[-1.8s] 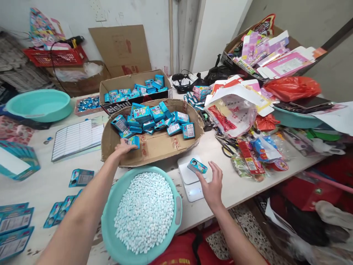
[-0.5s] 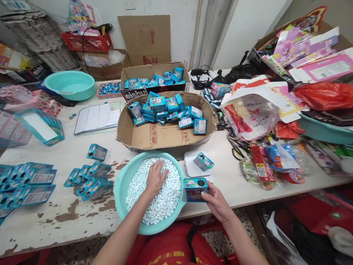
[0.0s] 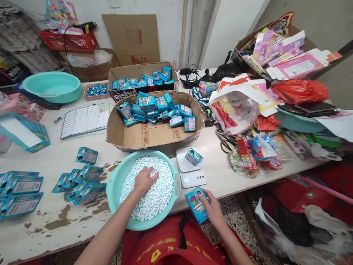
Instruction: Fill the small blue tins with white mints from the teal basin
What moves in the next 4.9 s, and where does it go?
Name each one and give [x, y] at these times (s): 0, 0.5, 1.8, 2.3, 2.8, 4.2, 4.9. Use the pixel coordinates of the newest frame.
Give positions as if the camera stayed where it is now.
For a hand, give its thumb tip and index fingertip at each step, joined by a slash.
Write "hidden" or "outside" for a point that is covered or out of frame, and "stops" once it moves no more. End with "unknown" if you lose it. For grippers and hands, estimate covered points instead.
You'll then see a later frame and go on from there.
small blue mint tin: [198, 205] [196, 197] [155, 185] [155, 180] [155, 181] [156, 200] [153, 185]
handful of white mints: hidden [146, 171] [137, 179] [138, 175] [142, 177] hidden [135, 177]
left hand: [156, 172]/[154, 171] [152, 170]/[151, 171] [133, 165]/[134, 170] [134, 160]/[138, 166] [137, 161]/[138, 166] [160, 167]/[159, 164] [134, 165]/[135, 169]
right hand: [199, 194]/[199, 191] [193, 196]/[200, 188] [151, 189]/[151, 180] [152, 185]/[151, 176] [152, 187]/[150, 177] [152, 208]/[155, 194] [149, 189]/[149, 180]

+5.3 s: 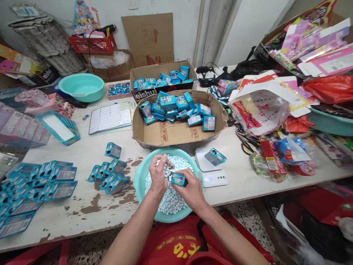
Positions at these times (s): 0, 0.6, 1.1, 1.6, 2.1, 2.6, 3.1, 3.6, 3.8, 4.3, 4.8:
small blue mint tin: [215, 157] [215, 157] [215, 157] [215, 157] [218, 155] [170, 148] [131, 158] stops
small blue mint tin: [177, 179] [178, 177] [179, 178] [215, 183] [241, 191] [217, 159] [215, 157] [215, 157] [215, 156] [198, 165] [200, 164]
left hand: [166, 155]/[166, 162] [167, 153]/[167, 163] [169, 152]/[170, 162] [188, 154]/[184, 157] [218, 151]/[216, 151] [164, 154]/[164, 150] [128, 162]/[127, 164] [156, 154]/[156, 160] [173, 151]/[172, 161] [193, 138]/[192, 149] [175, 133]/[176, 144]
right hand: [175, 183]/[174, 175] [176, 180]/[175, 172] [175, 181]/[177, 172] [213, 185]/[216, 177] [240, 189]/[242, 185] [216, 159]/[220, 157] [244, 172]/[248, 171] [232, 168]/[234, 166] [213, 157]/[218, 152] [196, 166]/[195, 156] [199, 167]/[201, 158]

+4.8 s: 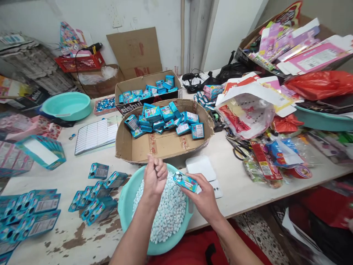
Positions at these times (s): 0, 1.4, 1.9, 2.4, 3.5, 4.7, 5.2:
small blue mint tin: [185, 182] [206, 169] stops
small blue mint tin: [183, 129] [183, 129] [182, 141] [180, 128] [160, 201] [158, 199] [159, 197]
left hand: [152, 153]/[156, 164] [156, 144]/[157, 147] [150, 184]/[147, 180] [164, 180]/[162, 183] [143, 179]/[144, 182] [143, 175]/[145, 181] [141, 179]/[147, 179]
right hand: [184, 186]/[185, 175] [191, 172]/[190, 164] [185, 147]/[177, 139] [181, 131]/[182, 125] [156, 204]/[158, 195] [154, 203]/[156, 192] [155, 200]/[157, 189]

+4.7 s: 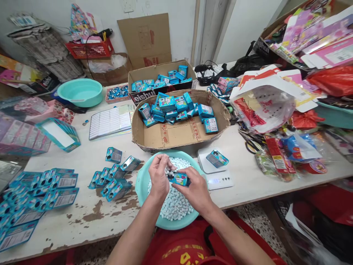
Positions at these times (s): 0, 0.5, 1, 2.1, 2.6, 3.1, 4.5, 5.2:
small blue mint tin: [217, 159] [217, 159] [217, 159] [217, 159] [217, 159] [217, 159] [221, 156] [112, 213]
small blue mint tin: [179, 179] [181, 177] [198, 185] [181, 183] [181, 185] [183, 182] [244, 184] [221, 161]
left hand: [167, 155]/[168, 161] [167, 158]/[171, 159] [186, 169]/[185, 169] [165, 159]/[165, 166] [170, 159]/[168, 166] [178, 159]/[175, 165] [219, 158]/[223, 154] [114, 207]/[110, 204]
right hand: [174, 183]/[176, 173] [176, 180]/[178, 170] [196, 189]/[199, 180] [176, 188]/[178, 179] [176, 188]/[179, 178] [177, 186]/[180, 177] [248, 181]/[252, 180] [222, 163]/[231, 158]

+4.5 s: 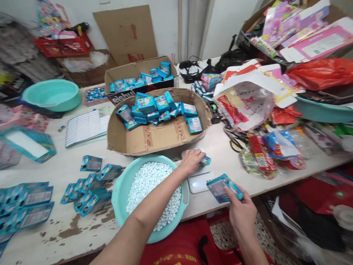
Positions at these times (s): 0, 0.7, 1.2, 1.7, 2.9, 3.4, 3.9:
small blue mint tin: [203, 159] [86, 231] [92, 215] [86, 223] stops
small blue mint tin: [224, 188] [202, 165] stops
small blue mint tin: [194, 125] [194, 125] [192, 126] [185, 122] [203, 207] [205, 207] [202, 203]
left hand: [201, 162]/[205, 157] [84, 227]/[82, 223] [100, 213]/[97, 205] [164, 173]/[160, 171] unknown
right hand: [227, 186]/[232, 183] [202, 167]/[212, 161] [184, 115]/[190, 114] [182, 116]/[182, 117] [202, 208]/[208, 197] [198, 215]/[204, 203] [193, 211]/[199, 200]

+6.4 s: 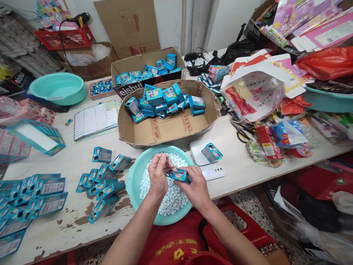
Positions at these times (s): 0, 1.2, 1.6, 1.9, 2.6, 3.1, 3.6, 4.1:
small blue mint tin: [178, 175] [176, 182] [172, 185] [173, 184] [171, 178] [171, 180] [195, 181] [249, 160]
left hand: [166, 155]/[168, 158] [156, 164]/[156, 168] [154, 160]/[150, 160] [158, 159]/[153, 157] [154, 156]/[153, 159] [159, 155]/[157, 160] [168, 163]/[167, 162] [175, 162]/[174, 160]
right hand: [176, 179]/[177, 169] [175, 187]/[176, 177] [172, 187]/[170, 179] [174, 187]/[173, 179] [171, 182]/[170, 173] [172, 184]/[170, 175] [194, 186]/[197, 175] [247, 161]/[255, 161]

